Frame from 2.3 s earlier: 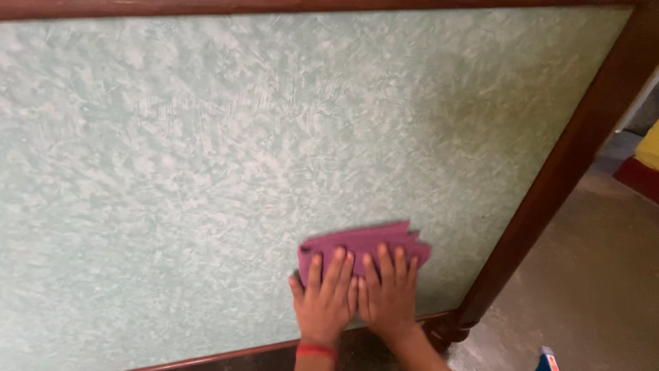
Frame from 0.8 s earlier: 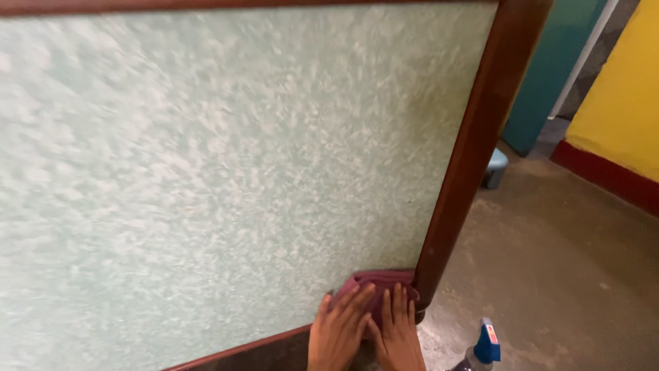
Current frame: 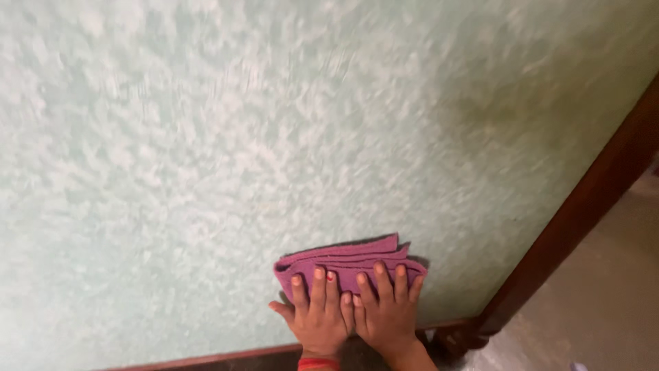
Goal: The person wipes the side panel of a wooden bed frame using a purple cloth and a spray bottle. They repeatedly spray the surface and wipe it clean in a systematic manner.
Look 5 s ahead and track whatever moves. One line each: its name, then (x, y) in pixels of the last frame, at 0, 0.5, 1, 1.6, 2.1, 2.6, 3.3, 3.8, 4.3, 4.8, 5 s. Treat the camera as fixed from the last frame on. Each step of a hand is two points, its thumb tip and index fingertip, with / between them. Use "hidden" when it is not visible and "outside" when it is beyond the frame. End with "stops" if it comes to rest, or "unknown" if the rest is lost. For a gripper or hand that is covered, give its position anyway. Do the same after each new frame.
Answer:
purple cloth: (350, 268) (327, 258) (154, 58) (170, 294) (264, 263) (258, 105) (303, 299) (355, 4) (379, 287) (390, 221) (461, 87)
left hand: (344, 297)/(328, 274) (328, 284)/(305, 257) (167, 117)/(91, 46) (180, 321)/(143, 302) (273, 293)/(244, 260) (249, 163)/(217, 110) (312, 332)/(286, 302) (356, 78)/outside (373, 313)/(366, 290) (383, 257)/(372, 221) (442, 138)/(440, 74)
right hand: (357, 304)/(362, 279) (340, 297)/(339, 265) (182, 141)/(144, 50) (187, 328)/(159, 295) (289, 295)/(272, 262) (265, 170)/(262, 111) (324, 339)/(317, 303) (368, 90)/(375, 21) (377, 315)/(387, 293) (385, 262)/(399, 230) (440, 158)/(466, 108)

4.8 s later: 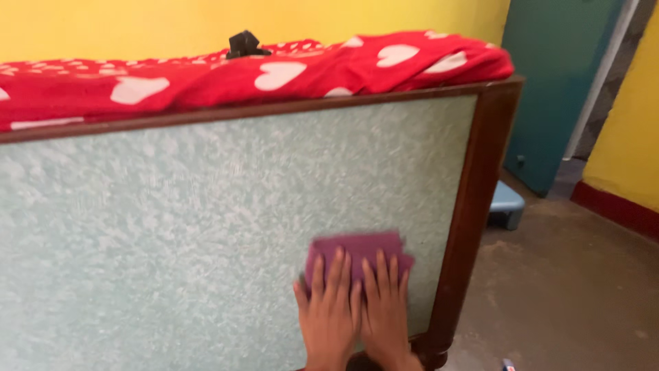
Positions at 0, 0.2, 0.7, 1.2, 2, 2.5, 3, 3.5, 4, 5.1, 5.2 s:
purple cloth: (358, 258) (379, 157) (416, 262) (379, 312) (348, 309) (320, 313) (295, 276) (284, 349) (129, 143) (211, 350) (217, 323)
left hand: (355, 288)/(343, 259) (372, 191)/(362, 151) (406, 289)/(406, 261) (368, 343)/(363, 310) (344, 338)/(325, 318) (323, 336)/(299, 317) (290, 300)/(268, 277) outside/(261, 360) (142, 184)/(81, 154) outside/(192, 363) (226, 346)/(195, 327)
right hand: (360, 294)/(369, 265) (376, 204)/(387, 169) (409, 294)/(425, 273) (378, 349)/(386, 316) (358, 336)/(362, 311) (330, 346)/(334, 313) (301, 308)/(303, 281) outside/(292, 359) (162, 206)/(133, 160) outside/(213, 355) (239, 349)/(219, 323)

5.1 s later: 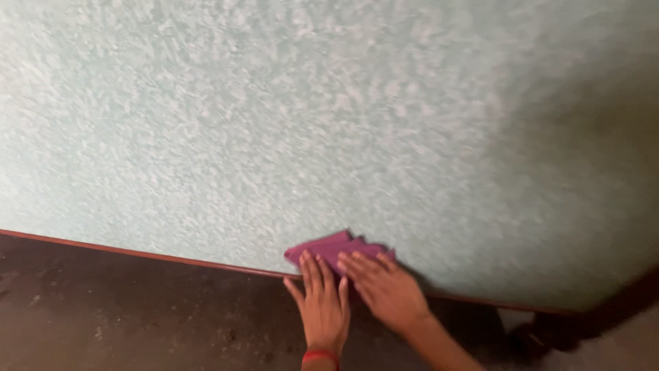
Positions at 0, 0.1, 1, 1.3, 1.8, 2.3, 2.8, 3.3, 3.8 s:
purple cloth: (338, 254) (355, 234) (348, 232) (405, 281) (521, 44) (430, 236) (441, 245) (623, 48) (494, 280)
left hand: (343, 280)/(319, 258) (359, 257)/(333, 230) (349, 257)/(324, 234) (411, 305)/(389, 281) (502, 89)/(481, 29) (426, 255)/(410, 229) (437, 266)/(421, 240) (598, 98)/(598, 36) (486, 299)/(488, 274)
right hand: (358, 286)/(343, 259) (373, 264)/(360, 235) (357, 262)/(347, 237) (426, 315)/(415, 288) (522, 114)/(527, 64) (436, 264)/(439, 243) (451, 281)/(452, 255) (611, 113)/(644, 64) (483, 309)/(503, 289)

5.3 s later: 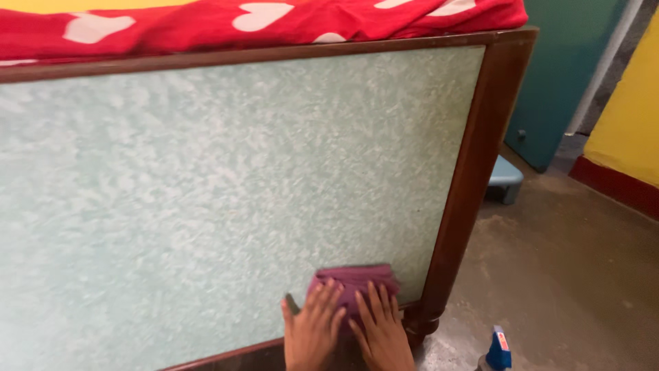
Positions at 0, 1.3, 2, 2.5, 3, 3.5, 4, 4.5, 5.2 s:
purple cloth: (353, 286) (310, 298) (268, 291) (325, 298) (409, 287) (345, 301) (365, 271) (353, 265) (293, 222)
spray bottle with blue nozzle: (495, 356) (495, 356) (495, 356) (495, 356) (495, 356) (495, 356) (522, 352) (474, 337) outside
left hand: (342, 310)/(338, 283) (317, 313)/(298, 293) (272, 315)/(243, 298) (337, 324)/(310, 309) (403, 318)/(396, 294) outside/(368, 341) outside/(475, 324) (463, 362)/(438, 331) (204, 322)/(200, 328)
right hand: (354, 320)/(362, 290) (327, 319)/(326, 291) (269, 315)/(266, 293) (353, 325)/(335, 304) (414, 325)/(415, 294) (389, 313)/(351, 294) (402, 281)/(373, 263) (356, 295)/(355, 256) (283, 262)/(295, 206)

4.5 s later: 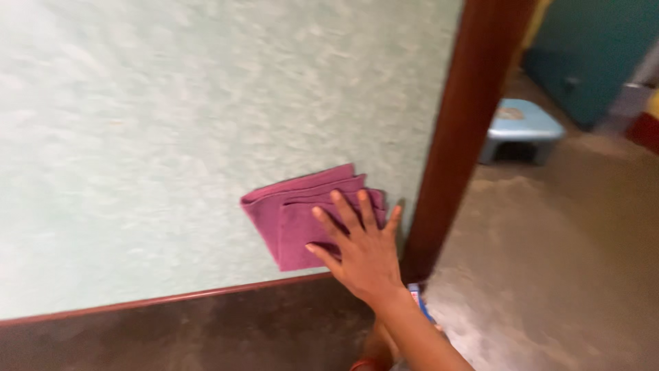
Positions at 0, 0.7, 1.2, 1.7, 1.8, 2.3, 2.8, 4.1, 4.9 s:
purple cloth: (314, 216) (241, 159) (317, 74) (317, 87) (317, 93) outside (136, 130) (170, 223) (382, 164)
spray bottle with blue nozzle: (420, 314) (57, 346) (13, 219) outside outside outside outside outside outside
left hand: (429, 333)/(412, 298) (136, 253)/(138, 258) (54, 92)/(71, 103) outside/(77, 83) outside/(55, 68) outside outside (35, 197)/(39, 223) (112, 205)/(125, 247)
right hand: (312, 249)/(317, 207) (227, 203)/(244, 140) (284, 114)/(331, 50) (285, 128)/(301, 71) (282, 129)/(296, 66) (94, 48)/outside (129, 195)/(85, 142) (136, 275)/(104, 234) (331, 199)/(360, 135)

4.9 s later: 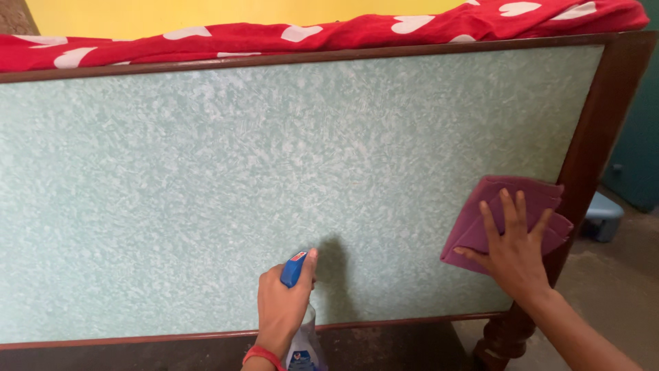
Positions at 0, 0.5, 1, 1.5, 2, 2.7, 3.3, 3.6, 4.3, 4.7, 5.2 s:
purple cloth: (505, 225) (332, 255) (388, 297) (483, 249) (325, 289) (381, 268) (514, 218) (627, 172) (653, 199) outside (603, 165)
spray bottle with blue nozzle: (301, 328) (269, 338) (297, 337) (338, 324) (261, 321) (292, 307) (430, 280) (562, 279) (576, 243) (568, 230) (546, 231)
left hand: (315, 250)/(311, 286) (282, 268)/(281, 296) (315, 266)/(307, 288) (351, 264)/(335, 267) (268, 239)/(257, 256) (299, 225)/(285, 233) (454, 248)/(437, 252) (584, 236)/(559, 243) (594, 194)/(571, 196) (595, 206)/(570, 194) (568, 201)/(546, 193)
right hand: (456, 255)/(483, 202) (307, 303)/(299, 253) (376, 335)/(357, 305) (454, 267)/(457, 234) (331, 325)/(296, 303) (377, 311)/(348, 283) (517, 237)/(488, 216) (616, 198)/(606, 166) outside outside (604, 151)/(605, 145)

